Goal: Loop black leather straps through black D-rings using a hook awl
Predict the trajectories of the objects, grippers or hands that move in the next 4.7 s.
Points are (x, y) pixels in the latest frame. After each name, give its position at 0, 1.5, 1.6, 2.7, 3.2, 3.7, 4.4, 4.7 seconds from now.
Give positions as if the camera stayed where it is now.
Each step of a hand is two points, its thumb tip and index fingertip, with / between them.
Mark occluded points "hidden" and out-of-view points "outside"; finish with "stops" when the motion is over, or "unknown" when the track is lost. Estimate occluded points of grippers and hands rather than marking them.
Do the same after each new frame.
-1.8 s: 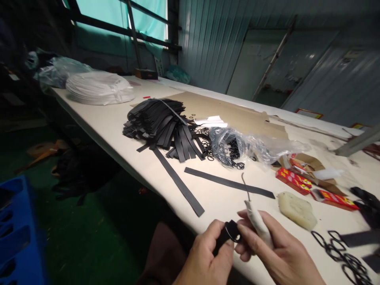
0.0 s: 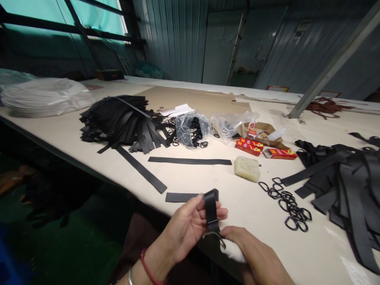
hook awl with white wrapped handle: (233, 250) (228, 234) (223, 242) outside (236, 237) (231, 230) (230, 222) (251, 201)
black leather strap: (210, 203) (204, 210) (204, 207) (212, 212) (209, 205) (208, 205) (212, 201) (212, 196)
black D-ring: (213, 222) (206, 266) (206, 267) hidden hidden hidden hidden hidden
left hand: (204, 196)/(222, 206) (214, 241)/(223, 246) (216, 241)/(225, 243) (220, 243)/(229, 245) (216, 236)/(228, 242) (215, 237)/(225, 235) (218, 224)/(223, 243) (215, 214)/(219, 227)
right hand: (244, 254)/(220, 235) (215, 237)/(214, 237) (220, 243)/(212, 237) (233, 271)/(220, 256) (219, 234)/(216, 244) (213, 229)/(217, 241) (215, 222)/(217, 232) (242, 197)/(236, 206)

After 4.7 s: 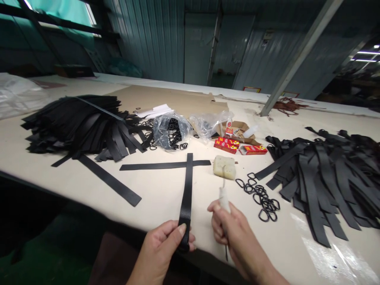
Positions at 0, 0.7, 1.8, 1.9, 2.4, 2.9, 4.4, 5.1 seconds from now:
hook awl with white wrapped handle: (224, 202) (243, 158) (244, 200) (244, 201) (231, 207) (246, 194) (216, 259) (212, 257)
black leather strap: (187, 202) (189, 181) (198, 191) (197, 192) (189, 201) (184, 206) (183, 229) (182, 227)
left hand: (189, 222)/(193, 235) (191, 197)/(198, 196) (198, 224)/(209, 212) (198, 225)/(208, 213) (196, 230)/(208, 248) (183, 232)/(192, 254) (197, 278)/(208, 249) (190, 269)/(207, 260)
right hand: (215, 200)/(211, 209) (231, 156)/(232, 160) (244, 186)/(231, 196) (244, 188)/(231, 197) (221, 200)/(216, 212) (229, 194)/(229, 208) (198, 268)/(198, 268) (195, 264)/(204, 280)

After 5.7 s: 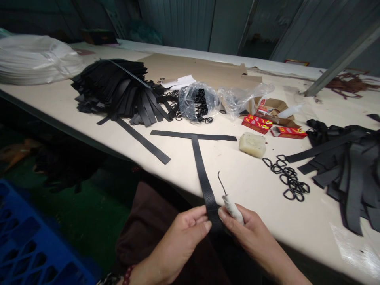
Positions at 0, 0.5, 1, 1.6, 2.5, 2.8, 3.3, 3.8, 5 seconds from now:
hook awl with white wrapped handle: (233, 209) (237, 214) (241, 226) (292, 213) (305, 228) (306, 226) (281, 220) (263, 223) (274, 213)
black leather strap: (205, 184) (208, 189) (210, 186) (232, 197) (271, 219) (265, 218) (255, 217) (253, 206) (248, 201)
black D-ring: hidden hidden hidden hidden (274, 212) (269, 206) (261, 203) (253, 201) (244, 197)
left hand: (219, 224)/(227, 202) (222, 223)/(229, 198) (229, 221)/(241, 218) (248, 212)/(258, 213) unknown
right hand: (219, 210)/(226, 223) (221, 217)/(220, 224) (223, 227)/(230, 235) (278, 213)/(271, 228) (285, 218)/(275, 232) (287, 213)/(269, 222) (270, 213)/(265, 213) (272, 223)/(259, 211) (256, 205)/(250, 219)

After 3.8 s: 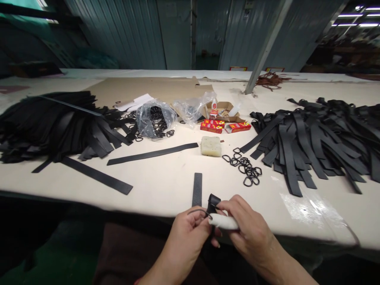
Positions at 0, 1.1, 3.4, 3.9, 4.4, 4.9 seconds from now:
hook awl with white wrapped handle: (223, 222) (227, 208) (175, 148) (169, 147) (208, 156) (244, 164)
black D-ring: (211, 203) (203, 202) hidden hidden hidden hidden
black leather strap: (153, 154) (153, 154) (143, 152) (136, 146) (158, 200) (177, 206)
left hand: (218, 217)/(219, 224) (209, 217)/(211, 218) (134, 206)/(145, 201) unknown
right hand: (231, 217)/(218, 211) (210, 207)/(212, 222) (178, 152)/(181, 150) (171, 156)/(174, 152) unknown

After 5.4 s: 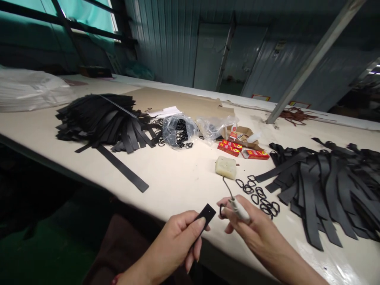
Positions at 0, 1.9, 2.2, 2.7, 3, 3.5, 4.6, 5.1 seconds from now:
hook awl with white wrapped handle: (239, 210) hidden (204, 228) (199, 227) (194, 233) (186, 243) (187, 279) (206, 225)
black leather strap: (201, 223) (183, 177) (185, 187) (177, 187) (178, 186) (178, 185) (187, 191) (189, 191)
black D-ring: (223, 211) (179, 233) hidden hidden hidden hidden hidden hidden
left hand: (206, 218)/(209, 234) (185, 204)/(198, 200) (188, 233)/(198, 214) (178, 227)/(188, 212) (177, 226)/(185, 213) (179, 228)/(185, 218) (187, 233)/(194, 226) (189, 231)/(198, 229)

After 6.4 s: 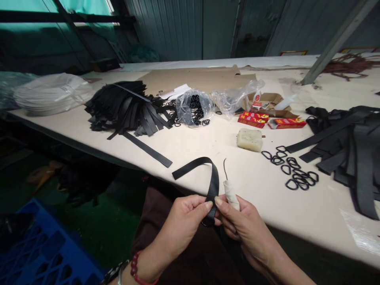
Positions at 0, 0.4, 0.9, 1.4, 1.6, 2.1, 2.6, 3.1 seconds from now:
hook awl with white wrapped handle: (231, 196) (232, 197) (230, 197) (230, 194) (231, 191) (297, 127) (275, 123) (270, 158)
black leather strap: (213, 167) (213, 167) (213, 164) (213, 162) (214, 161) (204, 144) (205, 145) (210, 149)
left hand: (217, 201)/(227, 208) (217, 204)/(228, 201) (218, 205)/(227, 205) (216, 199)/(226, 206) (218, 192)/(223, 204) (208, 161)/(216, 164) (209, 161)/(216, 162) (208, 178)/(226, 160)
right hand: (216, 196)/(218, 210) (217, 196)/(219, 207) (215, 195)/(216, 206) (215, 191)/(217, 203) (220, 185)/(220, 198) (283, 121)/(277, 127) (261, 121)/(263, 126) (275, 145)/(260, 156)

